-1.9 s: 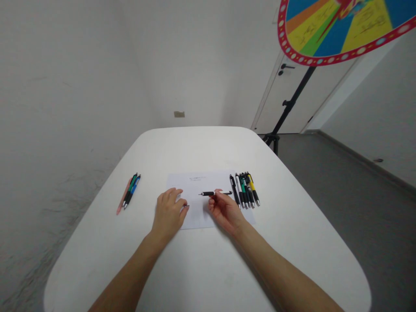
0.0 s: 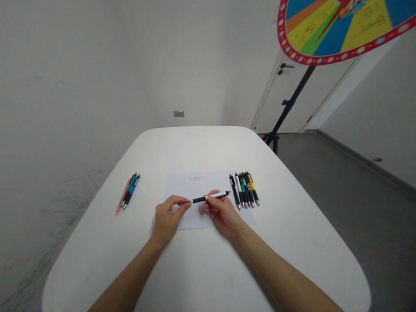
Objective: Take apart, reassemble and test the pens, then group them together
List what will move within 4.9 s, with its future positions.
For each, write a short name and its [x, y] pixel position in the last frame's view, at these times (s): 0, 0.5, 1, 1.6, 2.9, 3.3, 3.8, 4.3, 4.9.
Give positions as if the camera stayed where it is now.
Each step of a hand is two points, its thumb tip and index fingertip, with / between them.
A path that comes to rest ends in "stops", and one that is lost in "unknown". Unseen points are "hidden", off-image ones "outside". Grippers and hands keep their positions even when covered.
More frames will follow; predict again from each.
small pen spring: hidden hidden hidden hidden [182, 207] [183, 206] [185, 203] [188, 199] [189, 200]
left hand: [188, 203]/[187, 203] [186, 202]/[186, 202] [188, 202]/[188, 202] [188, 202]/[186, 201] [176, 201]/[178, 203] [182, 205]/[181, 205] [183, 203]/[185, 204] stops

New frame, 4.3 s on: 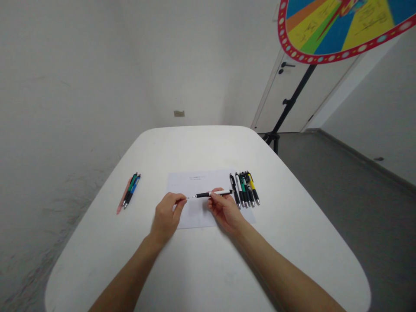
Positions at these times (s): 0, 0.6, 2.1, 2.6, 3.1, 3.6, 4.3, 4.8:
silver pen tip cone: hidden hidden hidden hidden [173, 200] [175, 201] [188, 201] [189, 201]
left hand: [183, 199]/[185, 201] [186, 201]/[188, 203] [192, 206]/[188, 199] [188, 204]/[189, 206] [172, 203]/[177, 196] [177, 202]/[179, 202] [187, 201]/[185, 201] [187, 201]/[186, 202]

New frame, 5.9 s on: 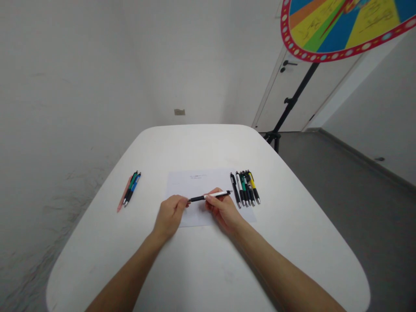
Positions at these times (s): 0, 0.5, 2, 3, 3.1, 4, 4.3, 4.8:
white pen with black grip: [209, 196] [209, 196] [209, 197] [209, 197] [209, 197] [226, 194] stops
left hand: [185, 198]/[190, 205] [190, 203]/[190, 198] [187, 199]/[189, 209] [190, 204]/[192, 207] [190, 205]/[191, 206] [184, 204]/[184, 202] [186, 205]/[185, 203] [191, 214]/[194, 201]
right hand: [205, 196]/[210, 198] [205, 197]/[210, 198] [204, 198]/[210, 197] [204, 198]/[209, 199] [205, 198]/[210, 198] [250, 177]/[235, 196] [253, 177]/[240, 199] [249, 178]/[237, 199]

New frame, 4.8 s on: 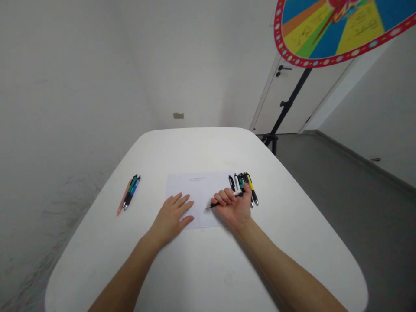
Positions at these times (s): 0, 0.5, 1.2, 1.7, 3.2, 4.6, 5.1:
white pen with black grip: [226, 199] [227, 199] [193, 190] [181, 183] [184, 183] [218, 178] [214, 183]
right hand: [246, 180]/[235, 201] [236, 179]/[230, 196] [193, 186]/[198, 188] [182, 184]/[186, 186] [189, 176]/[190, 181] [225, 180]/[225, 174] [228, 188]/[224, 185]

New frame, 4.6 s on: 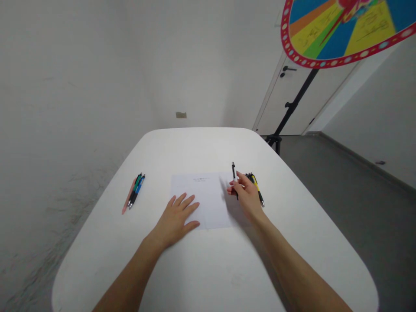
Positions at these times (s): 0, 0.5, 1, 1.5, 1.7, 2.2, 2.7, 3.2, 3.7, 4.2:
white pen with black grip: [235, 179] [229, 184] [232, 182] [235, 182] [234, 181] [238, 190] stops
blue pen with black grip: [138, 191] [138, 191] [138, 191] [138, 191] [138, 191] [138, 191] [145, 190] [198, 199] [211, 198] [216, 201]
left hand: [197, 222]/[199, 205] [197, 222]/[199, 204] [196, 222]/[198, 205] [196, 222]/[198, 205] [196, 219]/[196, 204] [146, 190]/[141, 185] [141, 192]/[137, 192] [191, 203]/[188, 204] [193, 206]/[191, 205] [195, 207]/[193, 212]
right hand: [232, 181]/[231, 175] [234, 189]/[230, 185] [233, 192]/[231, 190] [237, 189]/[234, 191] [234, 188]/[233, 188] [226, 188]/[226, 186] [224, 190]/[223, 187] [201, 211]/[200, 201] [212, 196]/[212, 197] [205, 203]/[204, 204]

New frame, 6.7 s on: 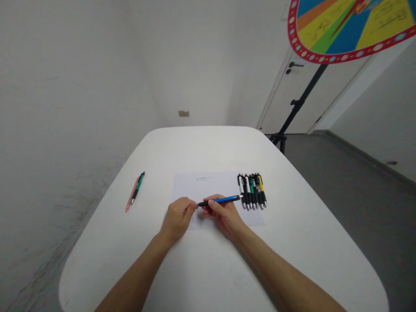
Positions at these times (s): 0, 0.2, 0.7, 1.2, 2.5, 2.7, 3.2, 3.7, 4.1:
blue pen with black grip: [218, 201] [218, 201] [220, 200] [221, 198] [221, 198] [221, 198] [221, 198] [224, 197] [226, 196]
silver pen tip cone: hidden [196, 205] [197, 205] [194, 204] [187, 199] [187, 199] hidden hidden hidden
left hand: [194, 202]/[196, 212] [197, 206]/[196, 199] [195, 204]/[197, 209] [196, 205]/[196, 204] [186, 201]/[190, 200] [185, 201]/[190, 198] [198, 205]/[200, 204] [197, 204]/[199, 207] [196, 204]/[198, 207]
right hand: [208, 201]/[206, 201] [209, 201]/[206, 201] [210, 200]/[207, 200] [213, 197]/[213, 198] [213, 194]/[213, 197] [214, 194]/[214, 197] [209, 201]/[211, 198] [209, 202]/[214, 198] [211, 201]/[217, 197]

